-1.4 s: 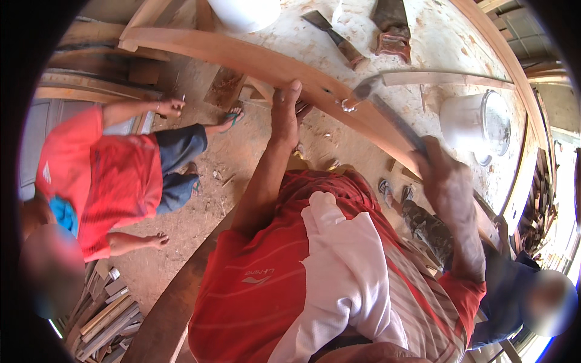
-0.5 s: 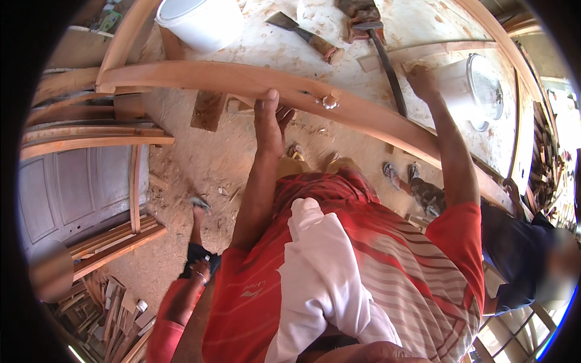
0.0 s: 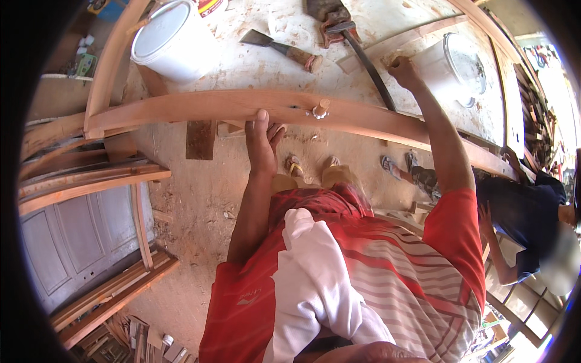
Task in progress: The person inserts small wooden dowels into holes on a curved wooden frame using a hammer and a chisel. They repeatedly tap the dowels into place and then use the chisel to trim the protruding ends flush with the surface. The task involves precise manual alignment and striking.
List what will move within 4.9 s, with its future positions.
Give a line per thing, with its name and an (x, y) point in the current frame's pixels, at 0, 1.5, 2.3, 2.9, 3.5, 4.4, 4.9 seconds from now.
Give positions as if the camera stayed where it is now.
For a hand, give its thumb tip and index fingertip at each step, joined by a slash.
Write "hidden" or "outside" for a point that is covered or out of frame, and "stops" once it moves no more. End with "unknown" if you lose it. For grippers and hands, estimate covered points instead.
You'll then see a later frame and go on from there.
small glue-tipped wooden stick: (390, 64) (329, 118) (362, 141) (491, 183) (502, 177) (448, 150) (380, 127)
left hand: (259, 113)/(262, 109) (260, 139)/(265, 131) (269, 168)/(278, 159) (237, 63)/(231, 58) (222, 65)/(213, 64) (221, 68)/(216, 69) (265, 72)/(258, 68)
right hand: (388, 68)/(393, 69) (338, 127)/(340, 124) (362, 152)/(361, 147) (487, 192)/(488, 187) (503, 179)/(504, 177) (508, 180)/(509, 178) (392, 148)/(394, 139)

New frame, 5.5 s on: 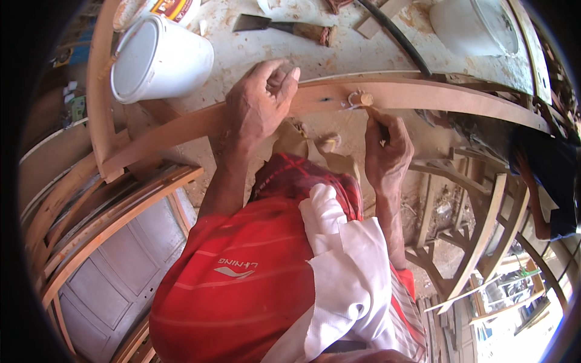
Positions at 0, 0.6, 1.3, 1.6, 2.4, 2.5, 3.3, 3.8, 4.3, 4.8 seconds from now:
small glue-tipped wooden stick: (362, 107) (362, 118) (366, 119) (362, 113) (371, 120) (371, 118) (397, 88) (344, 88) (370, 83) (427, 85)
left hand: (296, 74)/(282, 63) (287, 89)/(293, 75) (292, 92)/(295, 83) (292, 92)/(294, 83) (293, 93)/(294, 82) (294, 94)/(294, 82) (291, 85)/(290, 74) (271, 70)/(267, 61) (273, 70)/(264, 60) (258, 67)/(253, 64)
right hand: (373, 120)/(372, 111) (356, 136)/(360, 128) (371, 141)/(374, 131) (370, 138)/(372, 126) (375, 142)/(381, 132) (374, 139)/(379, 131) (417, 101)/(414, 93) (353, 72)/(344, 76) (379, 71)/(373, 71) (443, 88)/(438, 81)

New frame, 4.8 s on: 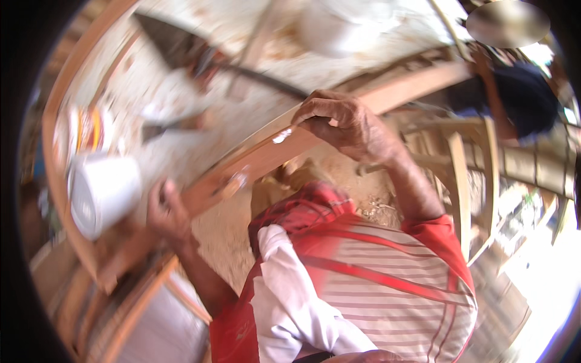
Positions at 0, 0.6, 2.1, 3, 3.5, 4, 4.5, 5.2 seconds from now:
hammer with dark handle: (259, 78) (259, 78) (259, 78) (259, 78) (259, 78) (229, 83) (222, 129) (222, 129)
small glue-tipped wooden stick: (285, 134) (462, 84) (301, 63) (260, 51) (258, 50) (258, 50) hidden hidden
left hand: (165, 179)/(163, 175) (160, 180)/(158, 177) (167, 175)/(162, 176) (173, 185)/(168, 184) (152, 192)/(153, 183) (164, 180)/(164, 179) (156, 206)/(169, 203) (226, 273)/(227, 269)
right hand: (307, 124)/(300, 119) (466, 95)/(465, 91) (319, 62)/(315, 60) (266, 70)/(273, 64) (262, 80)/(267, 77) (258, 103)/(257, 95) (293, 107)/(288, 97) (172, 295)/(162, 287)

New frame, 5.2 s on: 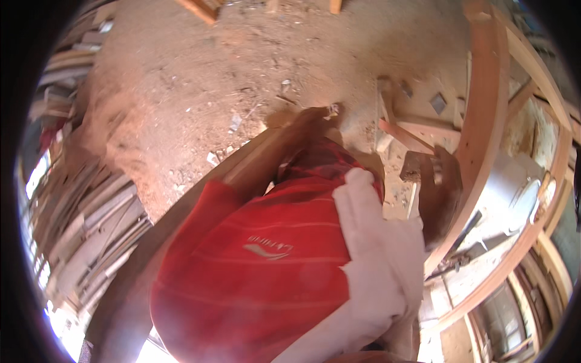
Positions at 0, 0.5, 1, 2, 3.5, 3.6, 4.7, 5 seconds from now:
long reddish wooden stick: hidden hidden hidden (293, 100) (298, 94) (299, 94) (275, 96) (288, 130)
short thin wood sliver: hidden hidden hidden hidden hidden hidden (249, 83) (252, 117)
left hand: (333, 125)/(332, 121) (282, 135)/(280, 142) (285, 132)/(294, 141) (304, 135)/(311, 135) (298, 136)/(305, 137) (299, 136)/(305, 137) (272, 94)/(278, 96) (282, 117)/(284, 114)
right hand: (424, 155)/(437, 145) (388, 49)/(395, 49) (325, 60)/(331, 58) (296, 84)/(298, 83) (288, 88)/(287, 88) (289, 86)/(288, 87) (254, 83)/(259, 80) (262, 108)/(261, 108)

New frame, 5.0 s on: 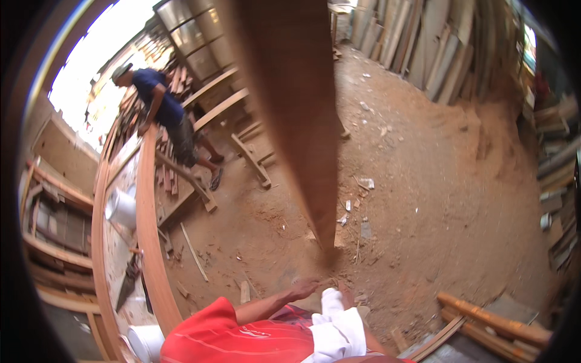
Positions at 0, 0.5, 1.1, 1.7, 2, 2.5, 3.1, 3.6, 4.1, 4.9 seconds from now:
long reddish wooden stick: (307, 278) (251, 249) (172, 254) (143, 286) (142, 290) (144, 290) (144, 274) (142, 272) (141, 271) (145, 297)
short thin wood sliver: (334, 279) (256, 244) (192, 222) (143, 248) (145, 250) (144, 250) (156, 254) (150, 252) (148, 248) (148, 259)
left hand: (317, 284)/(319, 283) (249, 259)/(254, 256) (170, 261)/(168, 258) (144, 283)/(143, 285) (144, 285)/(144, 289) (145, 286)/(144, 289) (144, 275)/(145, 277) (143, 276)/(143, 276) (142, 276)/(142, 276) (140, 292)/(141, 294)
right hand: (334, 285)/(337, 281) (260, 246)/(251, 248) (191, 227)/(192, 225) (146, 242)/(142, 243) (147, 244)/(144, 249) (148, 243)/(143, 246) (158, 251)/(155, 250) (155, 249)/(150, 250) (152, 245)/(146, 246) (144, 251)/(145, 258)

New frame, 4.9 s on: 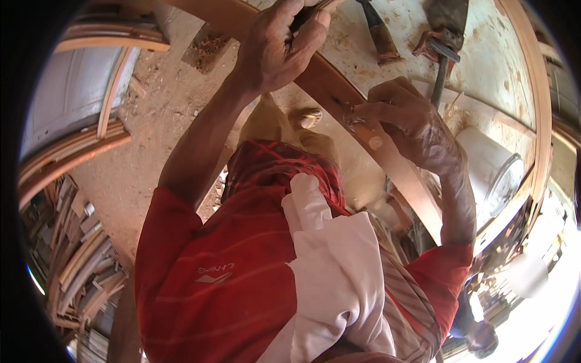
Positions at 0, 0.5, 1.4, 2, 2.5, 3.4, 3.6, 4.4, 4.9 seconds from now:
long reddish wooden stick: (323, 6) (312, 7) outside outside outside outside outside (368, 21) (363, 26)
short thin wood sliver: (354, 109) (370, 140) (382, 175) (413, 232) (429, 258) (420, 258) (404, 225) (362, 148) (333, 140)
left hand: (323, 14)/(322, 10) (319, 8)/(318, 4) (304, 4)/(305, 3) outside outside outside (325, 5)/(319, 0) (345, 32)/(349, 28) (339, 33)/(342, 29)
right hand: (376, 124)/(363, 110) (394, 139)/(384, 128) (370, 194)/(381, 181) (402, 240)/(411, 237) (420, 263)/(426, 260) (411, 261)/(415, 257) (398, 232)/(404, 228) (358, 164)/(370, 153) (319, 160)/(331, 152)

